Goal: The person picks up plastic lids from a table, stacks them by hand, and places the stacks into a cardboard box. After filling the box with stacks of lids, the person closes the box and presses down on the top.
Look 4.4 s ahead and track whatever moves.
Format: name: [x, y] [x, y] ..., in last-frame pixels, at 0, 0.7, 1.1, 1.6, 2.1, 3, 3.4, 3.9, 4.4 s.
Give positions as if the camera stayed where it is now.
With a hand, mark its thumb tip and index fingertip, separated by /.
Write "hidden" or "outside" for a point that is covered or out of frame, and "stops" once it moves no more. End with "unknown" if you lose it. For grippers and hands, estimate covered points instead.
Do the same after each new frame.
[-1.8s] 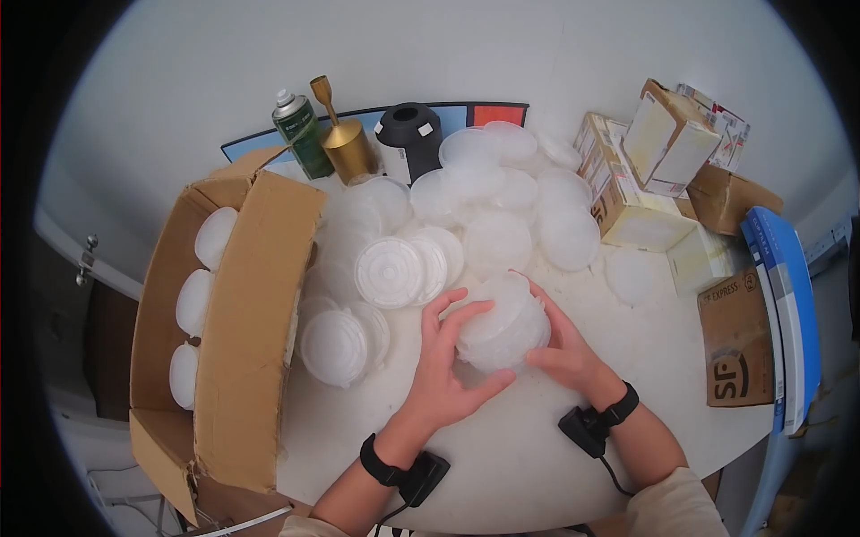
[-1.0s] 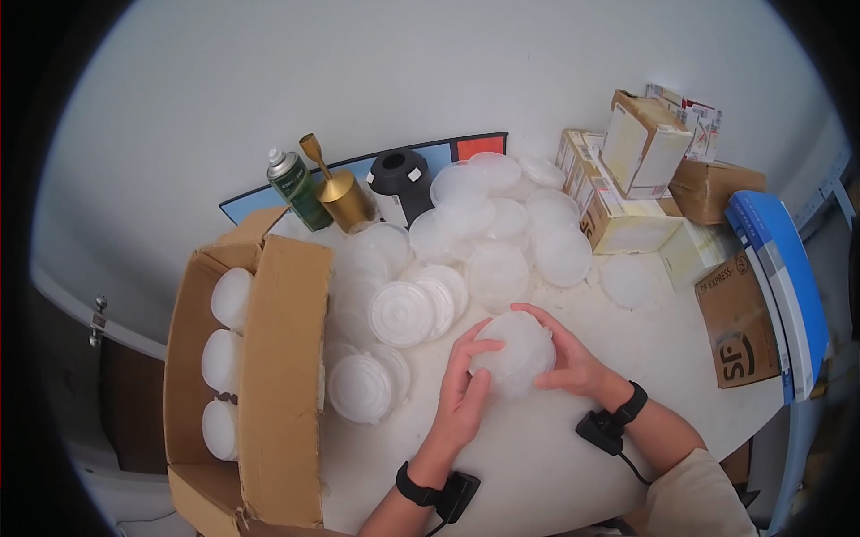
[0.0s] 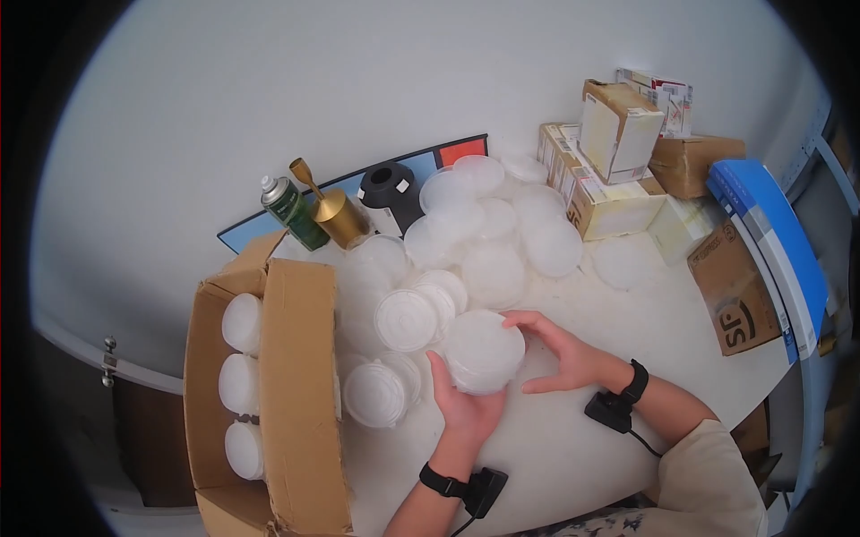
thin stack of translucent plastic lids: [554, 247] [554, 247] [533, 249] [541, 270] [533, 282] [529, 293] [533, 288] [522, 333] [519, 344]
left hand: [421, 349]/[474, 315] [436, 346]/[478, 323] [437, 347]/[478, 323] [433, 346]/[477, 323] [442, 346]/[481, 323] [440, 345]/[480, 321] [437, 346]/[478, 322] [473, 355]/[464, 317] [511, 367]/[461, 317]
right hand: [523, 392]/[504, 319] [552, 294]/[573, 249] [564, 288]/[582, 243] [557, 293]/[570, 247] [545, 308]/[557, 254] [531, 326]/[538, 264] [530, 320]/[548, 258] [542, 367]/[518, 293] [538, 387]/[509, 302]

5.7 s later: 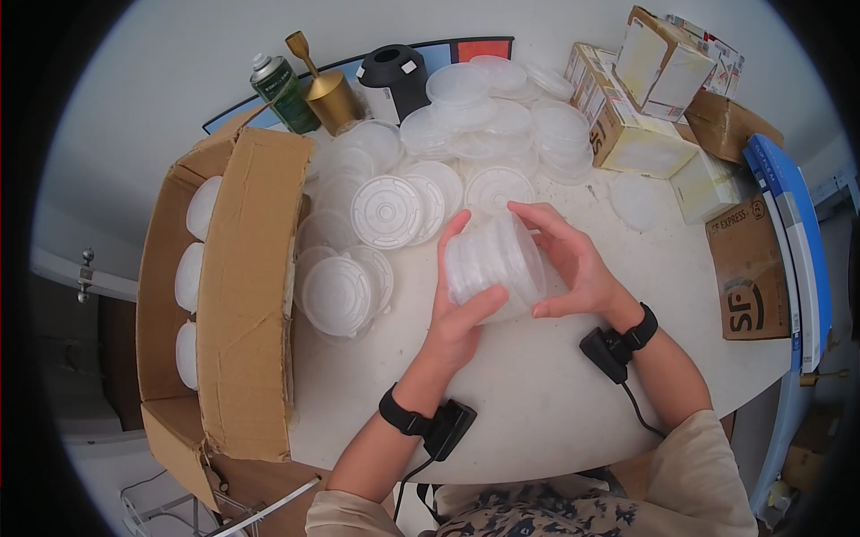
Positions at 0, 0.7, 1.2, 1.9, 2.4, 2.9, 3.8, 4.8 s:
left hand: [504, 289]/[465, 213] [515, 291]/[470, 214] [514, 293]/[470, 214] [509, 287]/[464, 213] [513, 289]/[470, 214] [514, 293]/[470, 214] [511, 294]/[474, 216] [432, 250]/[493, 229]
right hand: [531, 317]/[509, 206] [534, 325]/[510, 213] [534, 326]/[513, 216] [536, 317]/[516, 204] [532, 321]/[507, 213] [533, 324]/[504, 217] [527, 331]/[500, 219] [527, 334]/[504, 228]

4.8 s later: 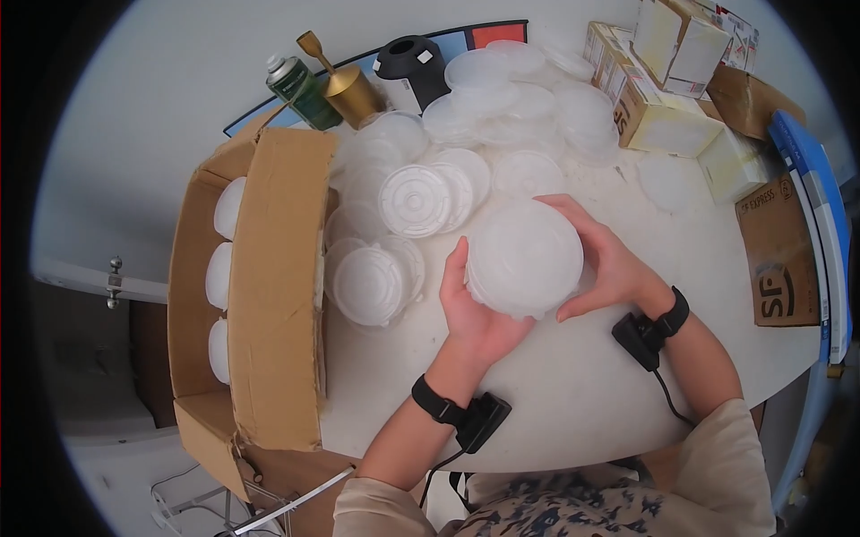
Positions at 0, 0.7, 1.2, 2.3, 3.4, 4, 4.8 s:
tall stack of translucent plastic lids: [524, 260] [532, 250] [530, 250] [553, 212] [547, 221] stops
short stack of white plastic lids: [414, 200] [414, 200] [414, 200] [414, 200] [447, 224] [454, 228] [457, 228]
left hand: [460, 237]/[521, 214] [482, 232]/[534, 217] [455, 230]/[527, 219] [459, 228]/[401, 188] [485, 252]/[447, 185] [493, 251]/[445, 187] [493, 249]/[444, 189]
right hand: [558, 320]/[532, 212] [564, 312]/[537, 209] [562, 316]/[538, 199] [569, 277]/[555, 184] [569, 282]/[549, 189] stops

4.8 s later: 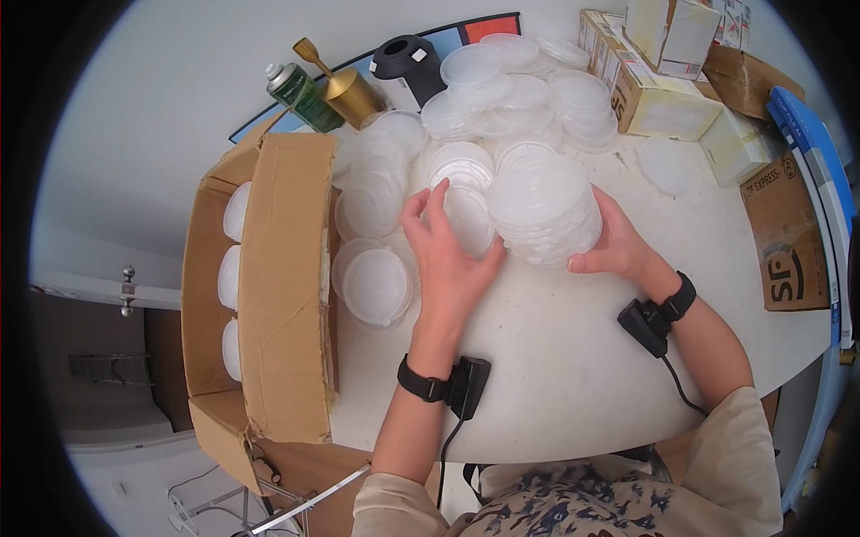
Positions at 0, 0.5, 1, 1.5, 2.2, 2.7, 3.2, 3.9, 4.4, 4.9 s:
tall stack of translucent plastic lids: [544, 208] [540, 211] [547, 200] [561, 190] [541, 229] [535, 231] stops
short stack of white plastic lids: [460, 220] [465, 226] [466, 227] [455, 214] [485, 235] [494, 236] [490, 235] hidden hidden hidden
left hand: [495, 240]/[443, 182] [502, 245]/[448, 188] [501, 244]/[450, 189] [494, 229]/[421, 185] [521, 268]/[464, 179] [526, 267]/[483, 182] [524, 265]/[475, 182] [527, 266]/[479, 183] [527, 267]/[484, 184] [531, 282]/[481, 179]
right hand: [566, 267]/[546, 176] [562, 266]/[547, 178] [568, 250]/[549, 174] [571, 243]/[562, 164] [550, 287]/[534, 182] [552, 280]/[536, 173] [551, 283]/[532, 182] [552, 280]/[535, 174] [551, 283]/[532, 180] [552, 284]/[531, 181]

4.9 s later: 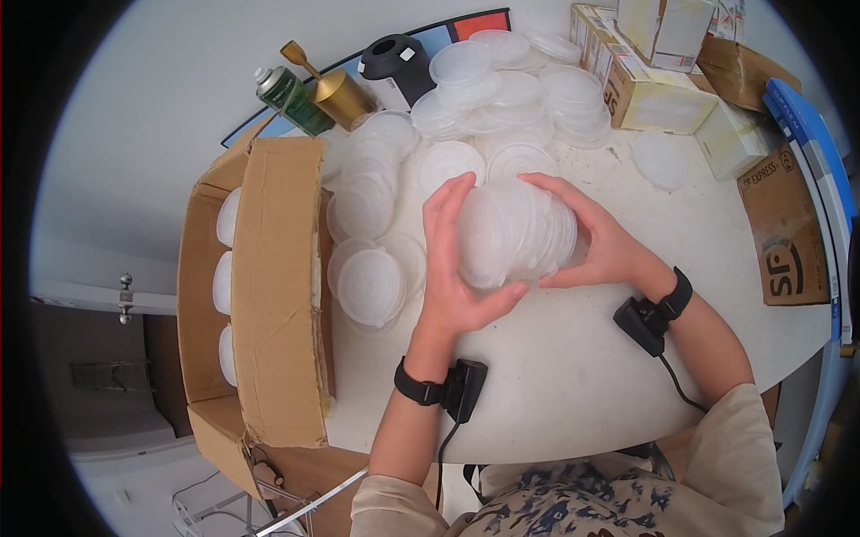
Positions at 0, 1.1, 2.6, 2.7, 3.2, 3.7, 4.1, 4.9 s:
left hand: [523, 282]/[470, 179] [524, 274]/[479, 186] [515, 282]/[486, 192] [515, 280]/[487, 190] [518, 281]/[500, 190] [504, 259]/[501, 190] [507, 264]/[504, 190] [512, 271]/[504, 199]

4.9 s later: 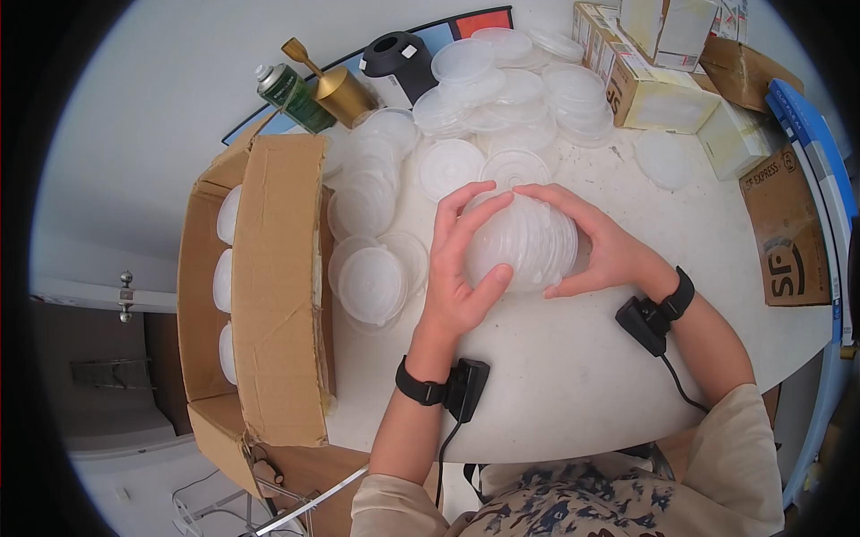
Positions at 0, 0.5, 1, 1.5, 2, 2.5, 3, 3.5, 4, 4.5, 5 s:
tall stack of translucent plastic lids: [521, 242] [521, 241] [521, 240] [519, 241] [519, 241] [519, 241] [520, 241] [519, 238] [530, 212] [530, 211] [514, 238]
left hand: [514, 269]/[507, 197] [513, 264]/[508, 195] [509, 263]/[504, 189] [514, 269]/[504, 194] [512, 268]/[498, 195] [508, 268]/[494, 194] [520, 269]/[515, 202] [495, 261]/[500, 205] [479, 256]/[456, 175] [493, 266]/[453, 164] [464, 271]/[461, 184]

